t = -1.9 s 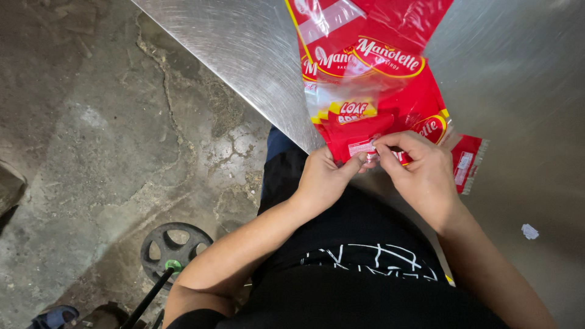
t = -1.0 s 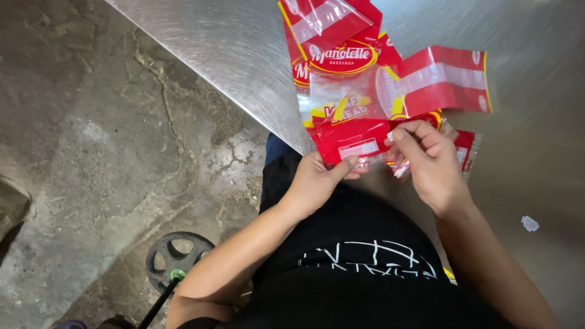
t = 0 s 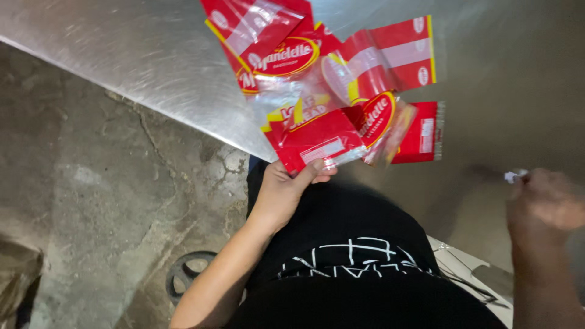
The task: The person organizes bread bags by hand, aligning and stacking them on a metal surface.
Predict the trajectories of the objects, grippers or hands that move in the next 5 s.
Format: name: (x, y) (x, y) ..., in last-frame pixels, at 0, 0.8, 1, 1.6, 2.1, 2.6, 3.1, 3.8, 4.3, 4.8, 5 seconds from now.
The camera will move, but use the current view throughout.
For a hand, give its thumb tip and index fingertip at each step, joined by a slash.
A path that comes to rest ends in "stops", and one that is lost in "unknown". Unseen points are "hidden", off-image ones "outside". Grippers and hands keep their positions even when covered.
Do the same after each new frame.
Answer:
red loaf bread bag: (320, 110) (320, 116) (312, 113) (312, 114) (313, 114) (317, 114) (317, 115) (329, 116) (332, 103) (331, 78) outside
stack of red loaf bread bags: (276, 62) (276, 62) (276, 62) (276, 62) (276, 62) (276, 62) (276, 62) (276, 62) (276, 62) (287, 42) outside
small white sticker: (522, 173) (546, 188) stops
left hand: (319, 162)/(327, 158) (300, 165)/(315, 155) (312, 174)/(316, 153) (309, 163)/(315, 157) (315, 164)/(318, 156) (317, 165)/(320, 157) (319, 169)/(320, 161) (322, 170)/(323, 172) (313, 166)/(314, 160) (294, 111)/(298, 106) outside
right hand: (523, 182)/(530, 178) (333, 162)/(325, 148) (326, 154)/(318, 140) (323, 174)/(315, 144) (326, 168)/(318, 152) (328, 167)/(324, 151) (341, 157)/(324, 149) (399, 113)/(404, 106) (528, 183)/(536, 186) (479, 168)/(487, 148) (385, 161)/(370, 145)

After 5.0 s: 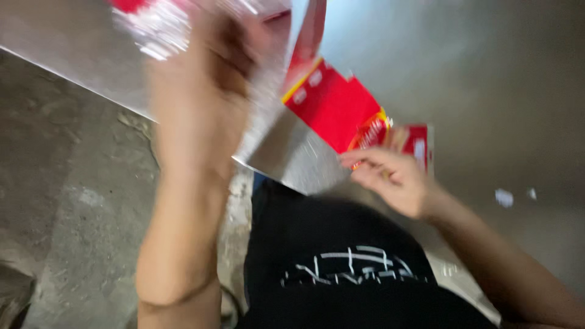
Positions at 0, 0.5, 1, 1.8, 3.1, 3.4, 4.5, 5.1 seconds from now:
red loaf bread bag: (265, 23) (287, 119) (304, 120) hidden hidden hidden hidden hidden
stack of red loaf bread bags: (169, 18) (267, 82) (285, 106) outside (247, 66) (286, 89) stops
red loaf bread bag: (356, 123) (356, 123) (356, 123) (356, 123) (356, 123) (357, 134) (388, 102) (350, 112)
red loaf bread bag: hidden hidden hidden hidden hidden hidden (345, 107) (367, 110)
left hand: (210, 17)/(227, 22) (297, 183)/(302, 173) (316, 180)/(320, 171) outside (280, 120)/(269, 95) (284, 117)/(270, 90) (343, 111)/(338, 106) (334, 65)/(322, 63)
right hand: (363, 174)/(350, 160) (326, 58)/(302, 58) (304, 72)/(318, 36) outside/(245, 9) (307, 41)/(311, 11) (365, 115)/(382, 90) (420, 99)/(419, 92) (375, 86)/(377, 71)

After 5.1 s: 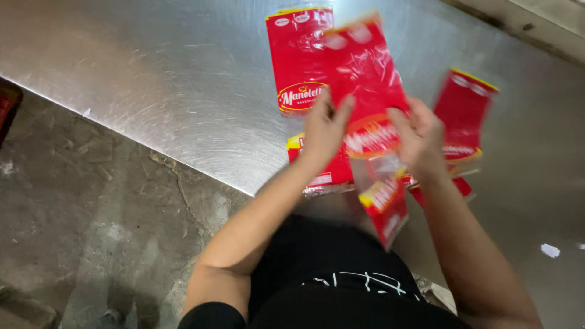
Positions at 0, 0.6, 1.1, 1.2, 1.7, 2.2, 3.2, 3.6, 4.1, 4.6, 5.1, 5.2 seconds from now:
red loaf bread bag: (370, 137) (321, 107) (329, 114) (331, 115) (346, 118) (332, 113) (342, 119) (327, 116) (338, 115) (327, 118) (330, 111) (330, 111)
red loaf bread bag: (382, 139) (407, 142) stops
left hand: (353, 98)/(340, 96) (309, 91)/(305, 68) (327, 136)/(328, 117) (326, 138)/(321, 122) (332, 174)/(335, 171) (338, 176)/(344, 179) (335, 184)/(341, 188) (310, 180)/(316, 176) (328, 184)/(334, 178) (324, 189)/(330, 184) (320, 192)/(304, 198) (336, 187)/(323, 186)
right hand: (390, 116)/(391, 103) (330, 136)/(347, 106) (341, 170)/(341, 155) (344, 169)/(339, 159) (350, 163)/(343, 154) (351, 177)/(356, 166) (429, 164)/(426, 165) (558, 243)/(560, 243) (535, 243)/(545, 247) (525, 240)/(545, 243) (418, 166)/(441, 160) (413, 164)/(431, 160)

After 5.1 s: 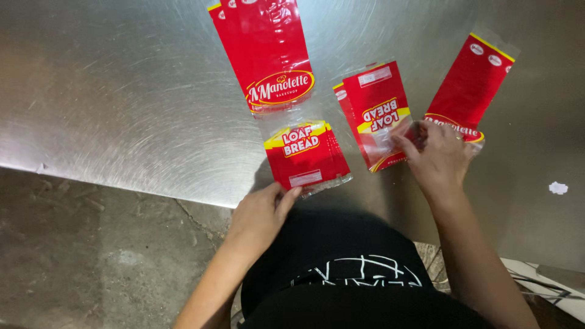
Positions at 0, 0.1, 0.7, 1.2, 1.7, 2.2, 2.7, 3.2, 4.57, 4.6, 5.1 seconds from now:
red loaf bread bag: (379, 117) (380, 114) (376, 147) (382, 141) (330, 8) (301, 106) (303, 102) (301, 101) (301, 100) (303, 99) (307, 94)
small white sticker: hidden hidden hidden hidden hidden (323, 166) (325, 158) (329, 158) (355, 138) (363, 133) (573, 178)
left hand: (298, 190)/(285, 198) (310, 184)/(299, 184) (398, 110)/(410, 92) (388, 120)/(389, 110) outside (297, 134)/(298, 131) (322, 165)/(329, 165) (324, 166)/(332, 164) (327, 165)/(334, 160) (326, 165)/(332, 162) (304, 166)/(310, 164)
right hand: (399, 137)/(422, 126) (394, 135)/(412, 128) (395, 136)/(404, 124) (425, 130)/(433, 119) (396, 136)/(393, 136) (330, 153)/(334, 134) (334, 164)/(337, 151) (336, 160)/(337, 154) (363, 135)/(360, 138) (371, 129)/(368, 133) (583, 181)/(578, 183)

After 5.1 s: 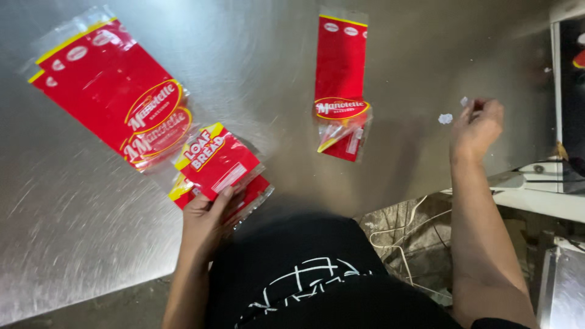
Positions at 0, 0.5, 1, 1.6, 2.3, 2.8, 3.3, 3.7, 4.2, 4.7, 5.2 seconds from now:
red loaf bread bag: (178, 128) (186, 123) (184, 138) (171, 140) (153, 149) (146, 144) stops
red loaf bread bag: (341, 101) (341, 101) (341, 101) (341, 101) (317, 91) (193, 159) (156, 140) (180, 134) (175, 139) (190, 130) (217, 125)
small white sticker: hidden hidden hidden hidden hidden hidden (245, 179) (230, 163) (228, 155) (257, 128) (469, 110)
left hand: (227, 191)/(234, 185) (240, 181)/(244, 171) (239, 202)/(240, 203) (242, 163)/(229, 148) (219, 153)/(184, 122) (204, 154)/(222, 141) (229, 165)/(227, 154) (203, 149)/(207, 139) (227, 168)/(218, 149) (227, 169)/(217, 150) (217, 181)/(210, 164)
right hand: (472, 101)/(470, 104) (385, 113)/(389, 103) (208, 142)/(193, 100) (335, 81)/(367, 58) (333, 82)/(333, 62) (206, 108)/(196, 89) (173, 79)/(161, 29) (223, 182)/(220, 162) (224, 168)/(223, 161) (256, 125)/(255, 128) (471, 107)/(475, 111)

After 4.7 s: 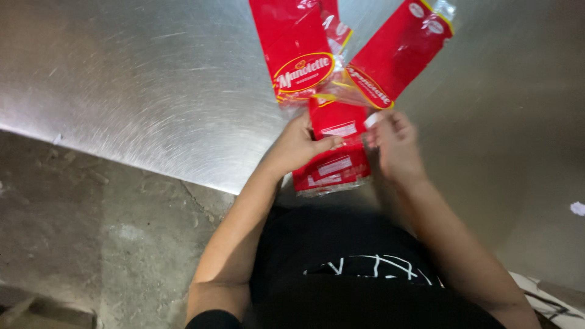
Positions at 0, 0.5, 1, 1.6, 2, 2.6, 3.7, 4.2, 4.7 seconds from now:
stack of red loaf bread bags: (283, 91) (283, 91) (283, 91) (283, 91) (283, 91) (283, 91) (283, 91) (292, 108) (319, 101)
red loaf bread bag: (361, 90) (368, 98) (379, 91) (335, 83) (315, 106) (302, 108) (303, 85) (313, 91) (314, 94)
small white sticker: (370, 121) outside hidden hidden hidden hidden hidden hidden hidden
left hand: (338, 141)/(338, 121) (320, 148)/(321, 130) (333, 135)/(337, 135) (347, 180)/(347, 175) (320, 169)/(307, 175) (276, 91)/(293, 97) outside (306, 112)/(278, 90) (303, 105)/(292, 91)
right hand: (379, 116)/(376, 119) outside (471, 124)/(475, 115) (382, 31)/(380, 15) (314, 75)/(328, 49) (327, 106)/(320, 85) (334, 94)/(329, 86) (337, 93)/(351, 75) (346, 71)/(346, 69)

